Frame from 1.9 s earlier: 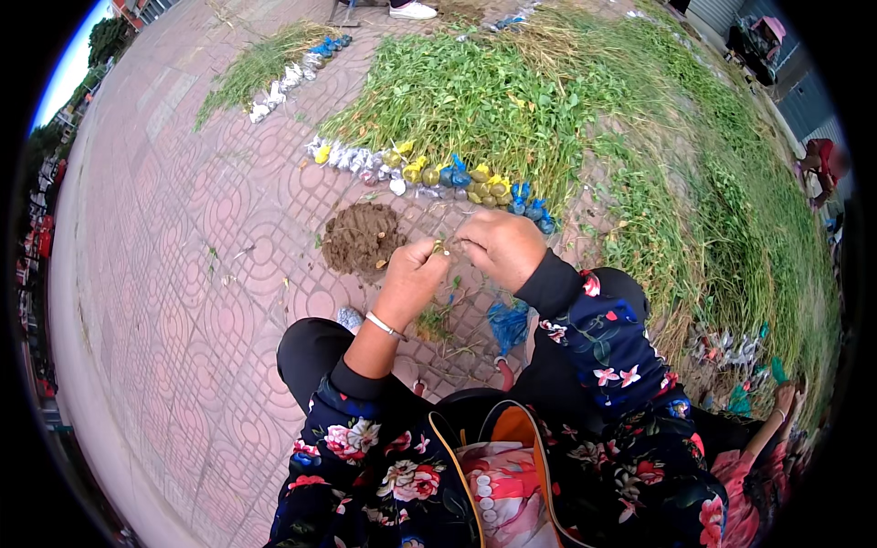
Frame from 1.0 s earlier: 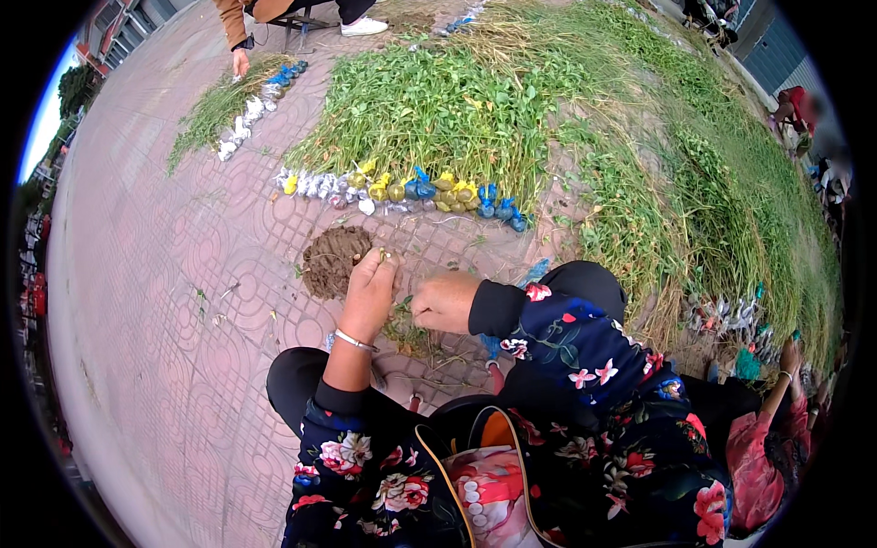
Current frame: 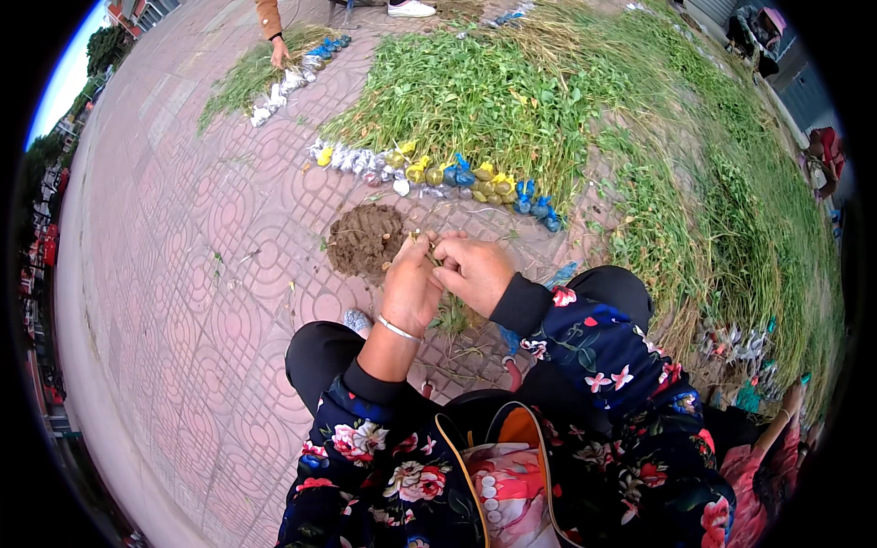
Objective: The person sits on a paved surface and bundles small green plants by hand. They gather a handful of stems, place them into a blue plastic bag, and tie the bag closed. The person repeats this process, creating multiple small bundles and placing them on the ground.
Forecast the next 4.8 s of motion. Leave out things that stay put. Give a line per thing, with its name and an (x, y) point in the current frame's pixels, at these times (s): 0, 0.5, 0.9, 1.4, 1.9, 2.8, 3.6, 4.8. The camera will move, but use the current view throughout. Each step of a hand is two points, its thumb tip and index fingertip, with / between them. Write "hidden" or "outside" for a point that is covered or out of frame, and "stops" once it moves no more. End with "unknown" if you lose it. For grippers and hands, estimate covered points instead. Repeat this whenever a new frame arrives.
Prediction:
bunch of green plant stems: (441, 285) (450, 282) (452, 288) (434, 276) (443, 283) (447, 266) (439, 260) (412, 220)
left hand: (425, 235)/(439, 234) (418, 236)/(442, 226) (421, 238)/(439, 232) (394, 225)/(415, 217) (419, 225)/(439, 217) (424, 233)/(433, 233) (410, 231)/(420, 238) (404, 215)/(412, 215)
right hand: (439, 273)/(445, 265) (449, 254)/(452, 254) (443, 257)/(449, 257) (431, 269)/(425, 234) (432, 254)/(429, 257) (439, 250)/(431, 261) (430, 249)/(425, 262) (418, 240)/(416, 247)

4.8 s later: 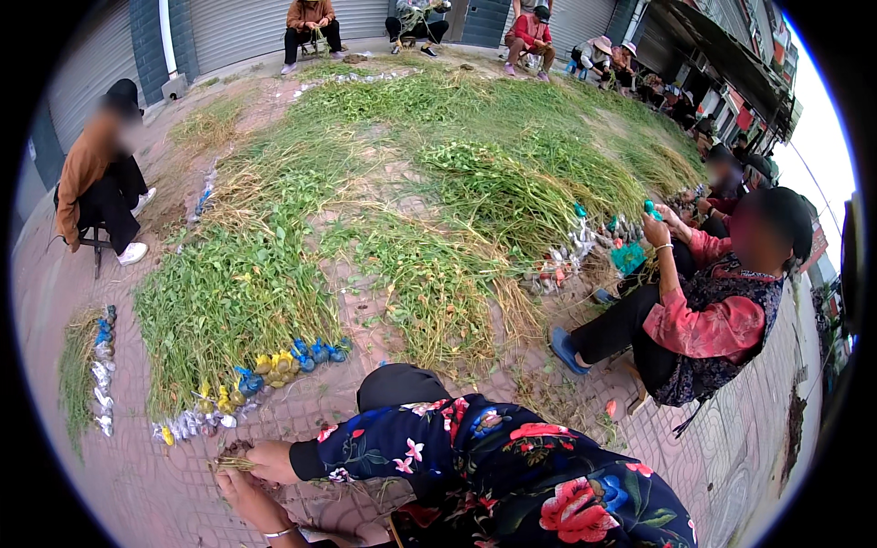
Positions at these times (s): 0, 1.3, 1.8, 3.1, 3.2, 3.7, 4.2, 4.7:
bunch of green plant stems: (236, 463) (273, 474) (277, 466) hidden outside (309, 508) (326, 510) (323, 509)
left hand: (227, 466)/(233, 459) (247, 464)/(255, 448) (266, 467)/(273, 468) unknown
right hand: (251, 472)/(257, 475) (274, 475)/(279, 478) (291, 473)/(291, 468) (247, 414)/(236, 396) (262, 370)/(252, 357) (455, 421)/(457, 421) (430, 412)/(426, 411) (417, 408)/(417, 398)

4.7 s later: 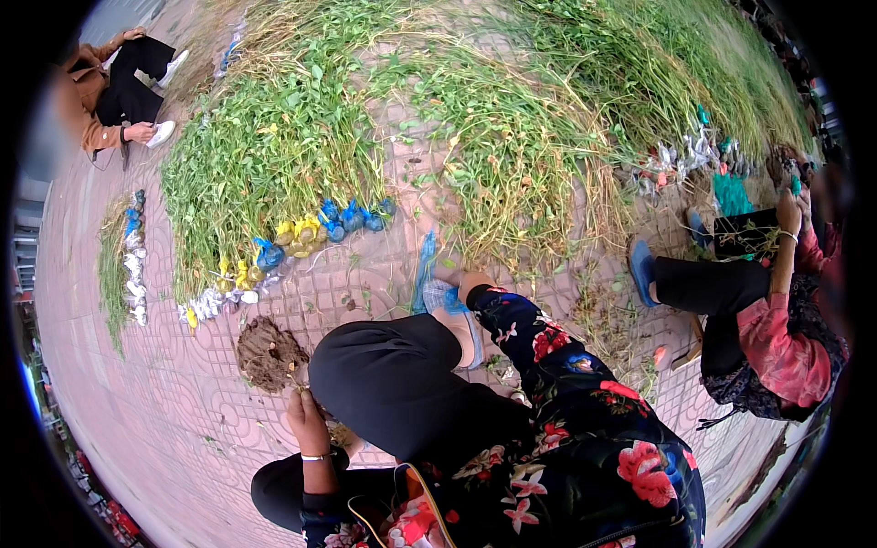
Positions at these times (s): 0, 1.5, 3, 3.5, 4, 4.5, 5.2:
bunch of green plant stems: (329, 422) (304, 395) (285, 433) (269, 436) (281, 430) (273, 427) (267, 435)
single green plant stem: hidden hidden (610, 61) (478, 98) (225, 369) (237, 395) (241, 404)
left hand: (304, 390)/(315, 399) (302, 382)/(310, 386) (221, 415)/(233, 414) (214, 413)/(227, 409) (236, 402)/(248, 398) (228, 404)/(233, 393) (219, 416)/(229, 411)
right hand: (462, 292)/(464, 278) (527, 253)/(526, 251) (629, 59)/(613, 61) (518, 32)/(496, 35) (228, 358)/(224, 354) (242, 397)/(238, 394) (261, 415)/(266, 415)

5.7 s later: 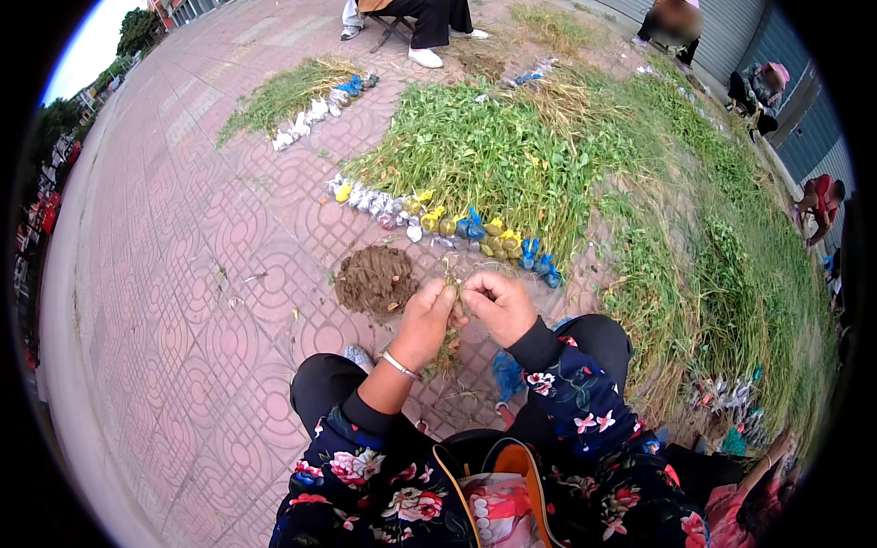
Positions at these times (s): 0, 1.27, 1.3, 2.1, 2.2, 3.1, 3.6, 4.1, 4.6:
bunch of green plant stems: (449, 326) (455, 324) (454, 324) (436, 346) (437, 346) (424, 353) (432, 306) stops
left hand: (452, 289)/(460, 300) (461, 315)/(460, 309) (459, 315)/(460, 307) (453, 310)/(461, 317) (452, 307)/(453, 321) (425, 307)/(431, 320) (428, 292)/(435, 302) stops
right hand: (468, 296)/(469, 299) (468, 300)/(478, 302) (468, 299)/(478, 302) (456, 292)/(452, 285) (455, 295)/(453, 289) (507, 259)/(509, 263) (519, 384)/(520, 384) (521, 382)/(521, 379) (508, 393)/(515, 390)

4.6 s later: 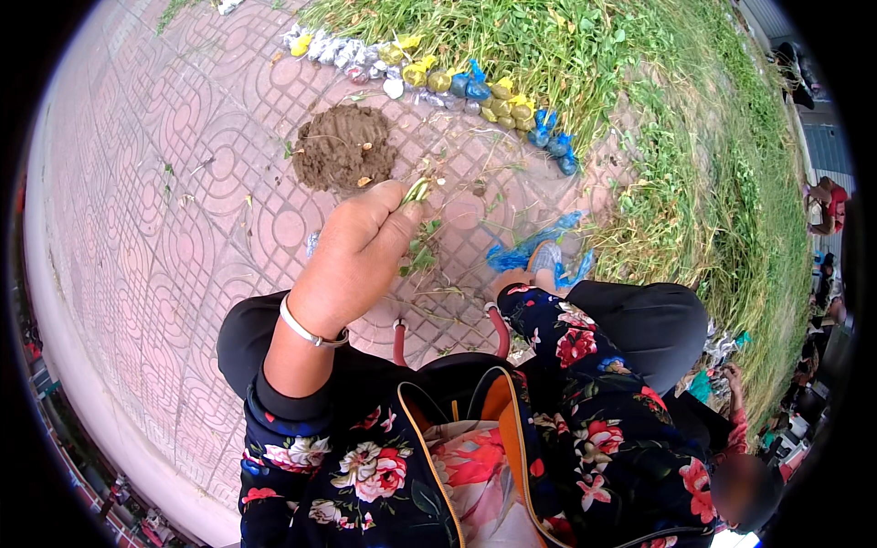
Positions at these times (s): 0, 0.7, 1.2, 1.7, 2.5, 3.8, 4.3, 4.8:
bunch of green plant stems: (418, 230) (427, 224) (433, 218) (424, 238) (394, 251) (423, 255) (401, 259) (369, 244)
blue plastic bag: (507, 256) (506, 258) (504, 259) (442, 253) (478, 226) (471, 281) (465, 271) (439, 243)
left hand: (415, 209)/(422, 217) (426, 203)/(429, 214) (433, 197)/(432, 210) (433, 190)/(430, 205) (398, 173)/(417, 177) (453, 234)/(469, 214) (425, 215)/(433, 225) (366, 184)/(382, 189)
right hand: (497, 286)/(505, 281) (486, 293)/(502, 266) (493, 285)/(495, 286) (444, 275)/(449, 278) (525, 163)/(523, 189) (470, 224)/(463, 216) (487, 225)/(489, 217) (538, 173)/(527, 159)

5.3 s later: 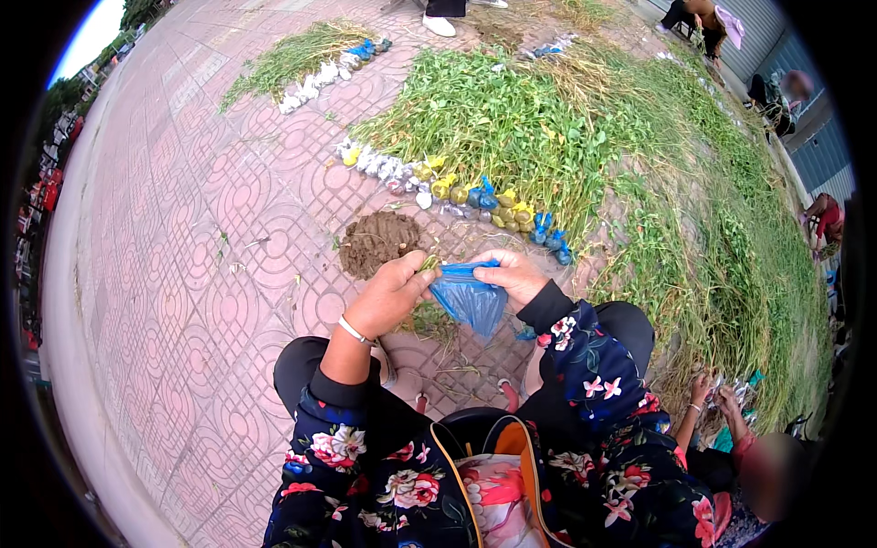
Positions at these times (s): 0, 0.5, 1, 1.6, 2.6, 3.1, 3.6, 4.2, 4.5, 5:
bunch of green plant stems: (426, 299) (413, 300) (436, 297) (416, 288) (417, 351) (404, 343) (398, 331) stops
blue plastic bag: (471, 295) (484, 265) (475, 309) (463, 236) (497, 194) (411, 233) (399, 261) (400, 261) (407, 266) (417, 284)
left hand: (435, 275)/(437, 279) (418, 266)/(420, 269) (456, 281)/(463, 282) (405, 238)/(418, 240) (491, 358)/(486, 358) (473, 369)/(464, 365) (454, 362)/(445, 360) (448, 355)/(441, 354) (447, 353)/(439, 353) (456, 357)/(445, 356)
right hand: (476, 272)/(468, 269) (519, 236)/(518, 235) (471, 270)/(466, 272) (513, 248)/(491, 235) (499, 198)/(496, 188) (418, 240)/(411, 229) (408, 278)/(398, 266) (402, 263)/(400, 262) (410, 264)/(409, 265) (420, 286)/(418, 287)

